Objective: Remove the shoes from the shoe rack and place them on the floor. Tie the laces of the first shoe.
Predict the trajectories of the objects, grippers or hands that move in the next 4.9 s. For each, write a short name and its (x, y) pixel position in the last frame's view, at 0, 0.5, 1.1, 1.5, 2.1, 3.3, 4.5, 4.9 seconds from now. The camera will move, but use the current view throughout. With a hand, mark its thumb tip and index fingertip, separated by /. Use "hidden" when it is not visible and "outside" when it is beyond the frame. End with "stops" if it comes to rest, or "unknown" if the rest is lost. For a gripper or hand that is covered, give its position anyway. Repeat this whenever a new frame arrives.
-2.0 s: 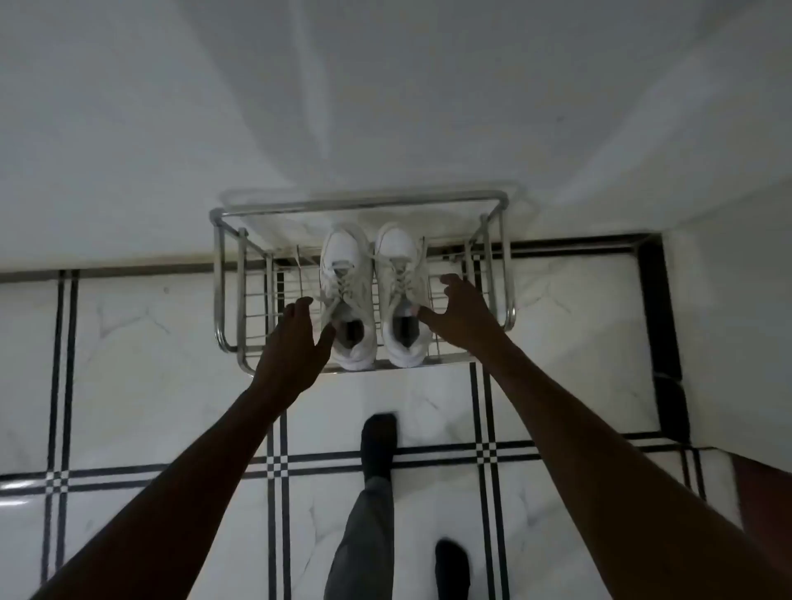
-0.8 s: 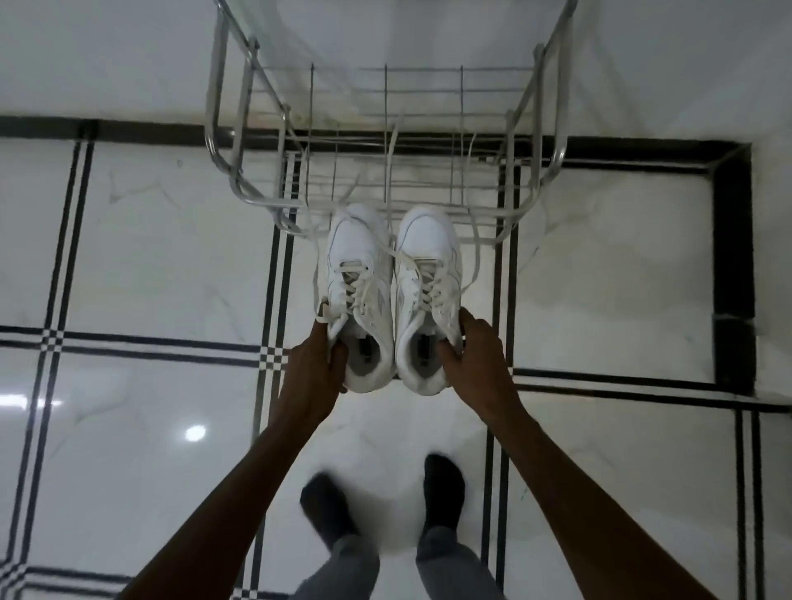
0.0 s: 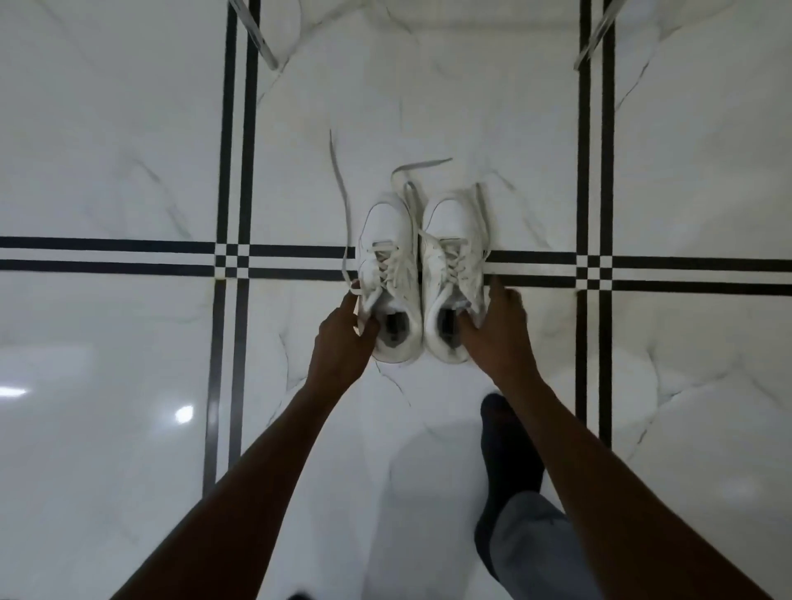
white sneaker: (389, 278) (386, 284) (368, 297) (365, 299) (359, 312) (366, 307) (367, 298) (369, 297)
left hand: (376, 314)/(362, 289) (379, 289)/(373, 280) (353, 277)/(343, 290) (346, 269)/(336, 284) (332, 244)/(351, 251) (345, 247)/(335, 213) (341, 291)/(344, 284) (308, 305)/(325, 285)
right hand: (458, 312)/(483, 283) (392, 275)/(400, 280) (385, 274)/(381, 274) (384, 279)/(379, 273) (360, 250)/(353, 251) (371, 259)/(376, 264) (383, 284)/(380, 298) (407, 284)/(405, 294)

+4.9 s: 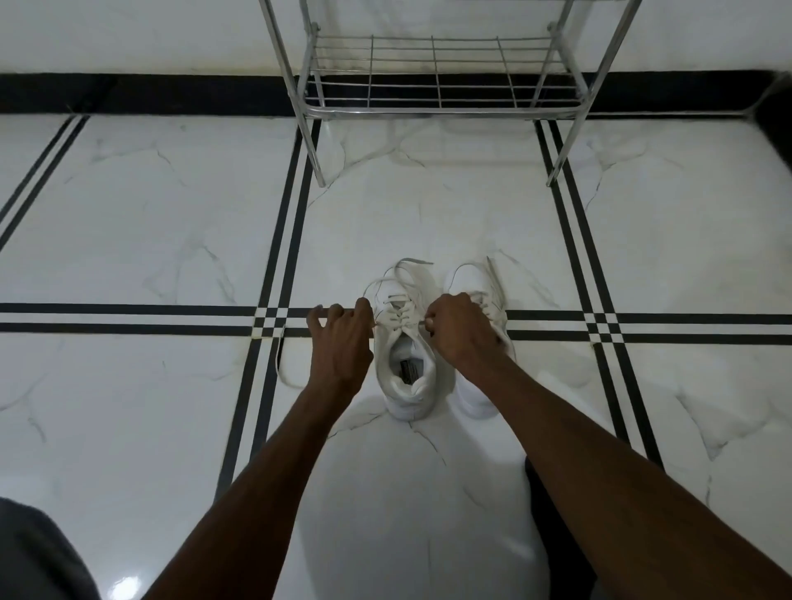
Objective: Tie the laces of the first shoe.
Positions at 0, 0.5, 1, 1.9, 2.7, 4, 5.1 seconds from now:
white sneaker: (403, 341) (402, 341) (401, 344) (392, 348) stops
left hand: (346, 348)/(364, 327) (349, 347)/(370, 330) (361, 351)/(372, 328) (357, 352)/(363, 346) (368, 296)/(381, 303) (376, 316)/(374, 305) (330, 338)/(345, 335)
right hand: (439, 327)/(437, 336) (438, 333)/(433, 338) (435, 333)/(429, 343) (423, 339)/(431, 350) (405, 307)/(391, 286) (391, 316)/(390, 315) (434, 320)/(445, 319)

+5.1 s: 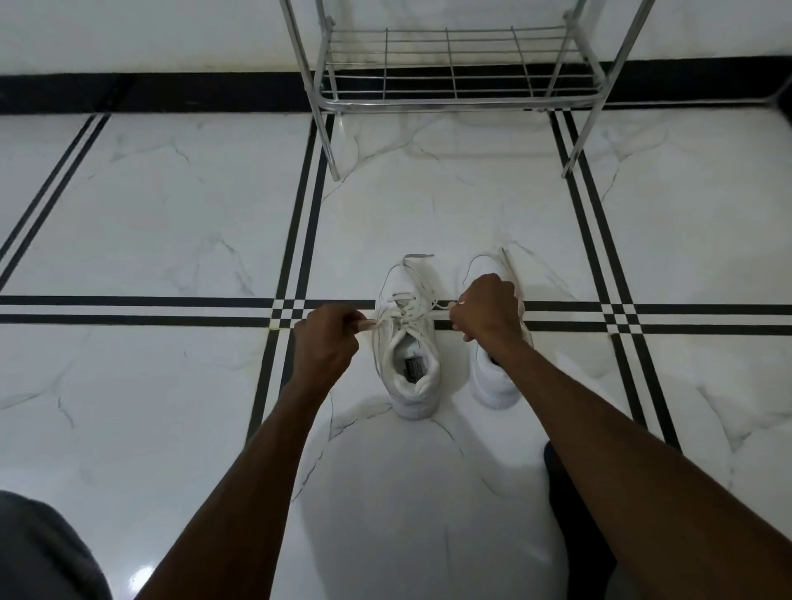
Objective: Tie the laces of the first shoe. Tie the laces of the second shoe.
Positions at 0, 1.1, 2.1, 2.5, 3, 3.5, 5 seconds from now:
white sneaker: (407, 338) (412, 340) (412, 342) (397, 342) (351, 331) (359, 321) (359, 321)
white sneaker: (495, 334) (495, 334) (495, 334) (495, 334) (495, 334) (502, 335) (470, 336)
left hand: (348, 328)/(362, 325) (350, 343)/(358, 339) (360, 344)/(379, 338) (369, 311)/(379, 329) (316, 298)/(338, 317) (441, 301)/(440, 321) (451, 305)/(442, 308)
right hand: (450, 310)/(461, 310) (473, 314)/(467, 310) (453, 328)/(449, 338) (415, 311)/(414, 311) (382, 325)/(371, 316) (493, 283)/(484, 282) (486, 312)/(484, 306)

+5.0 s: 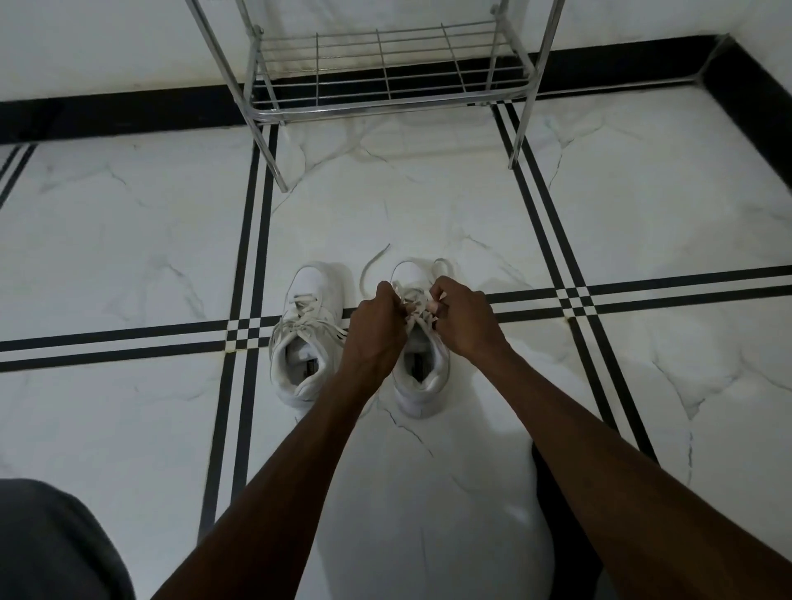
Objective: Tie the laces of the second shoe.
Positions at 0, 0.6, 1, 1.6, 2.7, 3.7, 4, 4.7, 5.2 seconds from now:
left hand: (404, 307)/(394, 311) (399, 259)/(403, 274) (399, 268)/(408, 303) (394, 266)/(415, 277) (394, 275)/(406, 289) (404, 318)/(415, 311) (373, 329)/(385, 311) (384, 326)/(393, 325) (362, 338)/(380, 341)
right hand: (440, 310)/(437, 305) (397, 305)/(390, 312) (405, 302)/(418, 302) (409, 287)/(414, 277) (401, 285)/(413, 289) (445, 307)/(442, 311) (456, 313)/(461, 322) (456, 318)/(449, 322) (457, 324)/(453, 322)

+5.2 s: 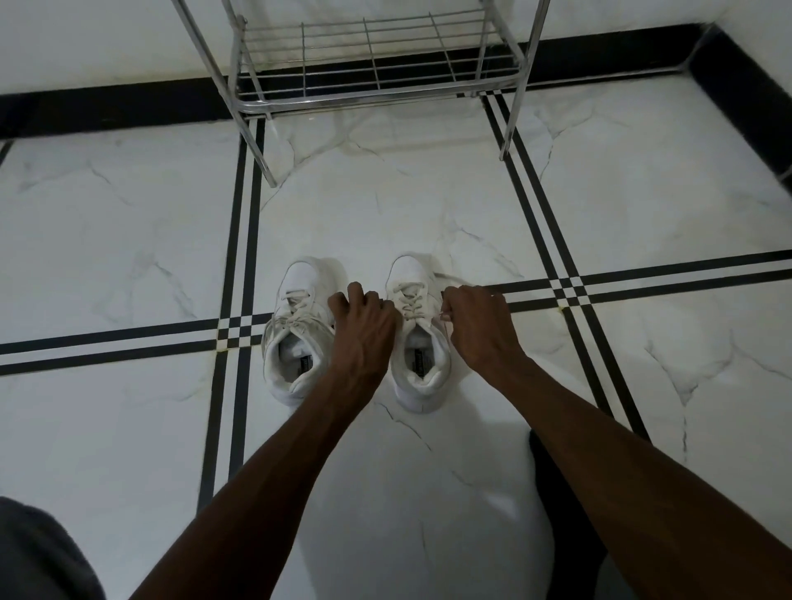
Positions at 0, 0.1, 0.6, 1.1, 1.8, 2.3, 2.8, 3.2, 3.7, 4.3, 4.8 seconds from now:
left hand: (357, 333)/(376, 335) (353, 336)/(372, 334) (388, 314)/(386, 327) (383, 328)/(384, 331) (381, 290)/(390, 317) (392, 278)/(411, 283) (399, 291)/(411, 276) (404, 300)/(405, 268) (397, 298)/(388, 278) (398, 294)/(406, 285) (367, 316)/(370, 313)
right hand: (453, 316)/(449, 314) (450, 319)/(453, 317) (442, 317)/(434, 316) (453, 323)/(446, 329) (458, 277)/(454, 303) (433, 281)/(417, 267) (417, 285)/(418, 284) (405, 280)/(409, 287) (420, 303)/(416, 298) (415, 290)/(423, 286) (454, 309)/(466, 313)

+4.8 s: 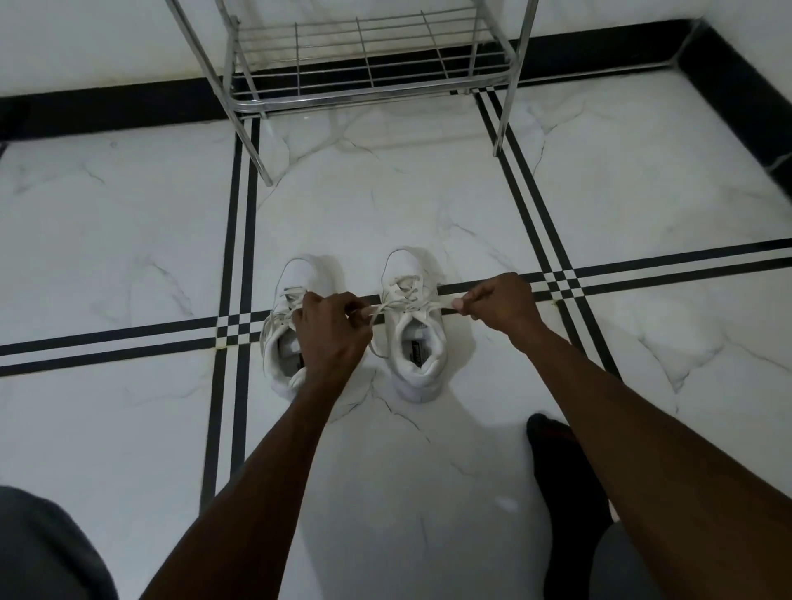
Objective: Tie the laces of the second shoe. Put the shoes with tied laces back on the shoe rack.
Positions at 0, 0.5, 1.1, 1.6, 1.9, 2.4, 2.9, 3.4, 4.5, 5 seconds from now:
white sneaker: (288, 325) (288, 325) (288, 325) (288, 325) (288, 325) (288, 325) (288, 325) (287, 338) (366, 84) hidden
white sneaker: (413, 323) (415, 323) (414, 324) (406, 323) (408, 323) (406, 323) (408, 325) (380, 319) (429, 198) outside
left hand: (365, 312)/(368, 308) (337, 333)/(348, 328) (337, 331)/(347, 328) (350, 327)/(363, 292) (376, 310)/(382, 296) (367, 317)/(372, 320) (327, 298)/(320, 284) (299, 331)/(297, 329) (352, 223)/(329, 208) outside
right hand: (450, 303)/(462, 307) (472, 298)/(478, 300) (503, 315)/(498, 318) (459, 311)/(466, 274) (428, 303)/(413, 295) (449, 306)/(448, 317) (411, 341)/(418, 319) (388, 334)/(396, 321) (446, 219)/(451, 185) outside

